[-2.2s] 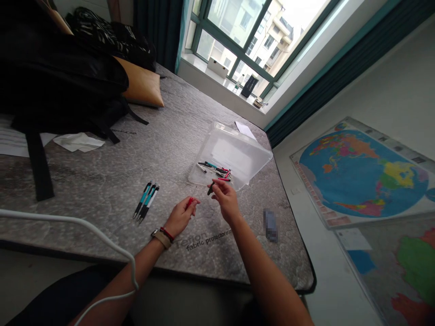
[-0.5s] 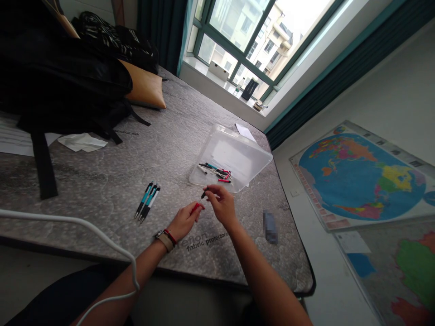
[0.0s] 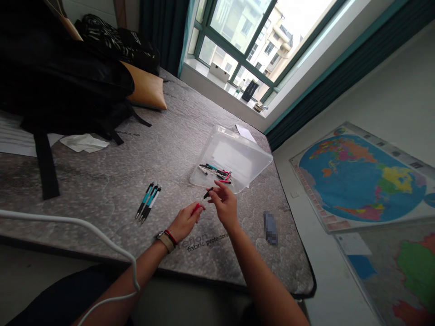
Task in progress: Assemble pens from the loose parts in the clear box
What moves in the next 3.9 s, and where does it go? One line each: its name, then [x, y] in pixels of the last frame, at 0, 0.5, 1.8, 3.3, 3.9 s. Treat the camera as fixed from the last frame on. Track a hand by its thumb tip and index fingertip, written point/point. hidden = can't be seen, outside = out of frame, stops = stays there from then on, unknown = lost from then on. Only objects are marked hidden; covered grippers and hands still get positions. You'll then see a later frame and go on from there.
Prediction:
red pen barrel: [197, 208] [197, 209] [178, 194] [183, 197] [184, 198]
black pen grip section: [207, 194] [219, 187] [188, 186] [195, 189] [196, 191]
left hand: [202, 208]/[205, 211] [205, 208]/[205, 214] [188, 193]/[188, 196] [191, 194]/[193, 199] [193, 195]/[193, 201]
right hand: [212, 192]/[214, 183] [223, 192]/[226, 192] [219, 200]/[218, 197] [214, 171]/[212, 171] [212, 173]/[211, 173]

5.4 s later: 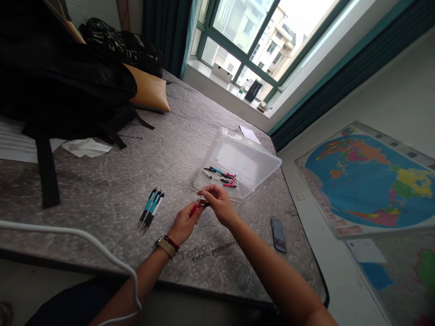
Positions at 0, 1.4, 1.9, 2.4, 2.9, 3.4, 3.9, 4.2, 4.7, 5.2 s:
red pen barrel: [196, 207] [217, 233] [234, 308] outside outside outside outside outside outside outside
black pen grip section: [205, 205] hidden [263, 307] outside outside hidden outside outside outside hidden
left hand: [203, 208]/[204, 212] [224, 237]/[221, 244] [251, 312]/[241, 313] outside unknown
right hand: [205, 192]/[205, 192] [227, 232]/[222, 229] [267, 322]/[253, 303] outside unknown

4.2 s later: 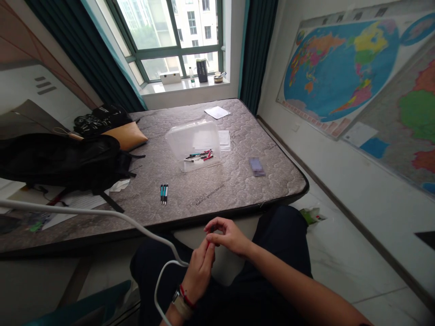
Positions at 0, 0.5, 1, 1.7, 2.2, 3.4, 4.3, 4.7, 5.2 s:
red pen barrel: [209, 242] [210, 248] [220, 256] hidden hidden [193, 211] [190, 189] stops
black pen grip section: [212, 233] [211, 240] [222, 250] hidden hidden [190, 203] [189, 182] stops
clear plastic box: [195, 147] [195, 147] [195, 147] [195, 147] [195, 147] [195, 147] [195, 147] [198, 162] [201, 169]
left hand: [213, 244]/[218, 250] [213, 254]/[219, 256] [225, 264]/[226, 252] [231, 260]/[234, 269] [221, 255]/[226, 255] [201, 219]/[200, 220] [192, 198]/[196, 194] [193, 199]/[197, 195] [195, 201]/[197, 197]
right hand: [209, 238]/[207, 232] [214, 249]/[206, 232] [228, 256]/[218, 243] [229, 251]/[227, 240] [220, 246]/[220, 241] [218, 197]/[218, 198] [221, 162]/[221, 163] [225, 175]/[225, 178] [229, 183]/[229, 183]

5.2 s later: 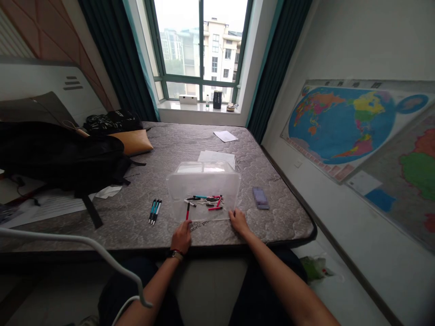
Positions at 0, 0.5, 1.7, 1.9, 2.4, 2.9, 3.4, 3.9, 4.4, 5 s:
left hand: [188, 228]/[192, 223] [190, 228]/[194, 226] [198, 227]/[197, 222] [198, 228]/[198, 224] [197, 229]/[198, 223] stops
right hand: [230, 213]/[229, 212] [230, 222]/[231, 220] [216, 225]/[216, 223] [218, 220]/[217, 219] [213, 203]/[211, 202] [202, 198]/[202, 199] [204, 198]/[204, 200] [206, 198]/[206, 201] [201, 199]/[202, 200] [200, 200]/[201, 201]

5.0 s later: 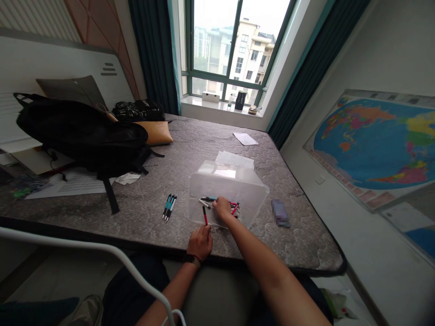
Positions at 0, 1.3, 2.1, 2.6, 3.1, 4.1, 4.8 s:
black pen grip section: [204, 210] [197, 216] [197, 222] [197, 218] [195, 223] stops
right hand: [216, 203]/[217, 204] [216, 233]/[215, 232] [217, 233]/[216, 231] [218, 232]/[217, 232] [217, 231]/[216, 231] [216, 232]/[215, 233] [217, 234]/[215, 240]

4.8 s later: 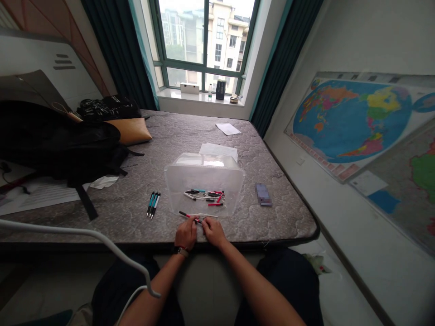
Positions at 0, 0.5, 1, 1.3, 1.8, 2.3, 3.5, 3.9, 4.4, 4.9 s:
black pen grip section: [183, 214] [194, 200] [193, 209] [194, 209] stops
left hand: [195, 223]/[198, 217] [196, 215]/[197, 208] [190, 216]/[189, 217] stops
right hand: [203, 222]/[202, 228] [200, 227]/[199, 229] [205, 202]/[204, 203] [205, 193]/[204, 194] [203, 195]/[204, 196] [203, 202]/[202, 202] [203, 206]/[200, 207] [204, 206]/[202, 206] [203, 207]/[202, 207] [200, 208]/[199, 207]

